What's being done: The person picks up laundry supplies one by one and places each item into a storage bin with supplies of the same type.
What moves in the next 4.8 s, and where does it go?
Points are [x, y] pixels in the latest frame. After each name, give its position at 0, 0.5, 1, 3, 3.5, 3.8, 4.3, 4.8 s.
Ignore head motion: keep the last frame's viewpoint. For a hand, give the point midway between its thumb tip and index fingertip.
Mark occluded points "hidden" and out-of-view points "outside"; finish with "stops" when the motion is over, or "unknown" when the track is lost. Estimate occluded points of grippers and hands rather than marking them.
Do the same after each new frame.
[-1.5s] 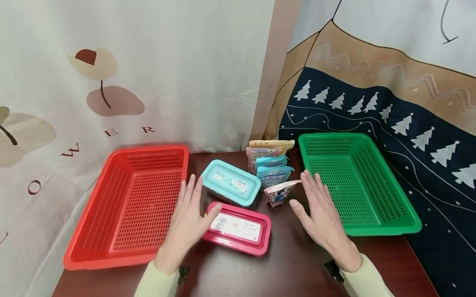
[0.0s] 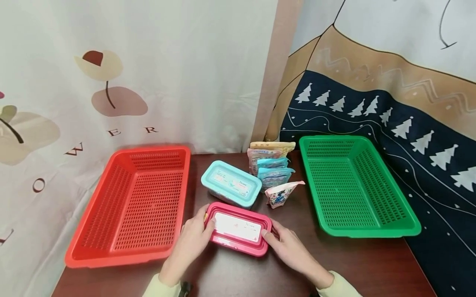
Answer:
pink laundry pod box: [238, 229] [237, 229] [233, 223] [132, 166] [141, 170] [145, 173] [143, 173] [149, 174]
left hand: [204, 212] [203, 212] [194, 204] [95, 158] [102, 164] [112, 168] [118, 164] [120, 154]
right hand: [257, 224] [257, 224] [256, 217] [153, 159] [153, 168] [159, 167] [154, 160] [169, 169]

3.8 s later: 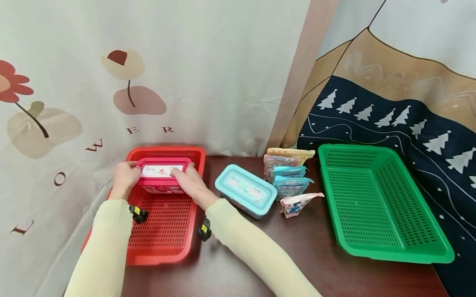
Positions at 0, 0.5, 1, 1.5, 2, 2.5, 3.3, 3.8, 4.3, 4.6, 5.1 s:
pink laundry pod box: [161, 174] [159, 175] [163, 187] stops
left hand: [128, 165] [134, 162] [137, 152] [156, 150] [190, 161] [221, 183] [220, 178] [220, 195] [217, 191] [217, 189] [217, 193]
right hand: [174, 167] [169, 161] [184, 172] [217, 194] [246, 210] [263, 216] [261, 208] [264, 205] [268, 202] [266, 201] [264, 201]

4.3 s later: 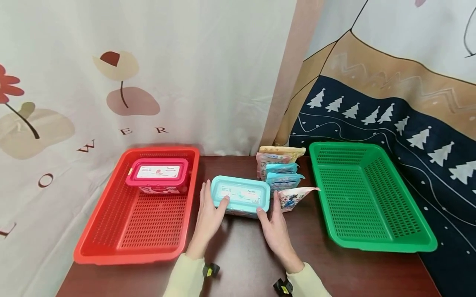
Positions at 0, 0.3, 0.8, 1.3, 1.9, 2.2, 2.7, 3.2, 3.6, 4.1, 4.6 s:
light blue laundry pod box: [241, 196] [241, 195] [240, 196] [238, 198] [236, 194] [235, 194] [231, 189] [224, 185] [203, 182] [174, 183] [150, 187]
left hand: [211, 189] [211, 188] [211, 192] [209, 194] [205, 191] [204, 190] [199, 186] [190, 181] [169, 179] [136, 174] [111, 177]
right hand: [262, 199] [259, 198] [257, 198] [255, 198] [254, 194] [254, 193] [254, 191] [248, 187] [229, 186] [201, 189] [179, 196]

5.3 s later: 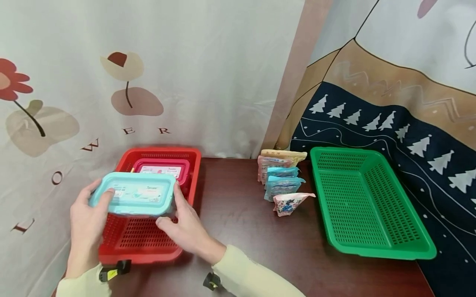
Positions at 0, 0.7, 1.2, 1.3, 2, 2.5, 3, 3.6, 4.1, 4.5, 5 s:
light blue laundry pod box: [135, 195] [138, 204] [141, 204] [141, 204] [144, 205] [151, 206] stops
left hand: [96, 185] [101, 192] [112, 194] [113, 194] [118, 181] [124, 169] [144, 169] [193, 177] [250, 193] [270, 198] [275, 197]
right hand: [159, 199] [153, 199] [156, 202] [156, 201] [154, 201] [181, 193] [216, 196] [267, 198] [291, 194] [294, 193] [291, 196]

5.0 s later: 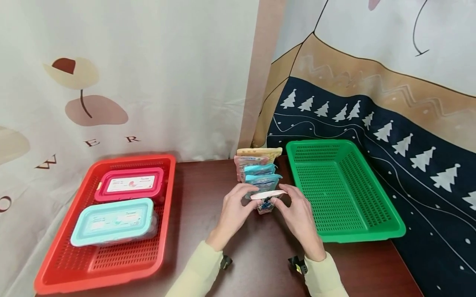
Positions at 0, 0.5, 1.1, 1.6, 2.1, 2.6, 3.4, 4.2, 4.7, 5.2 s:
pale pink cartoon-print pouch: [266, 201] [259, 204] [252, 207] [252, 208] [253, 211] [255, 215] [290, 207] [323, 180] [325, 166] [319, 161]
left hand: [254, 195] [245, 195] [237, 198] [237, 196] [239, 198] [242, 199] [282, 187] [322, 165] [321, 151] [308, 151]
right hand: [270, 193] [263, 199] [256, 200] [257, 198] [259, 200] [262, 203] [303, 194] [338, 164] [337, 152] [323, 149]

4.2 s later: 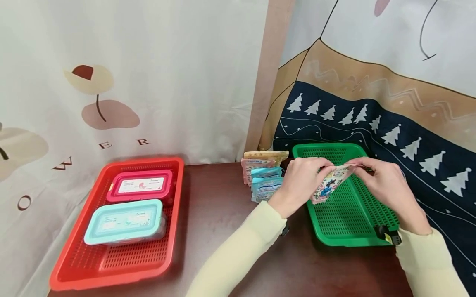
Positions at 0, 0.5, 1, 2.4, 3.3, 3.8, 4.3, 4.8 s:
pale pink cartoon-print pouch: [329, 183] [332, 170] [326, 164] [318, 170] stops
left hand: [329, 168] [328, 154] [314, 155] [299, 153] [243, 168] [243, 177] [245, 179] [250, 180]
right hand: [345, 167] [344, 155] [330, 153] [328, 162] [312, 175] [290, 176] [279, 176] [275, 176]

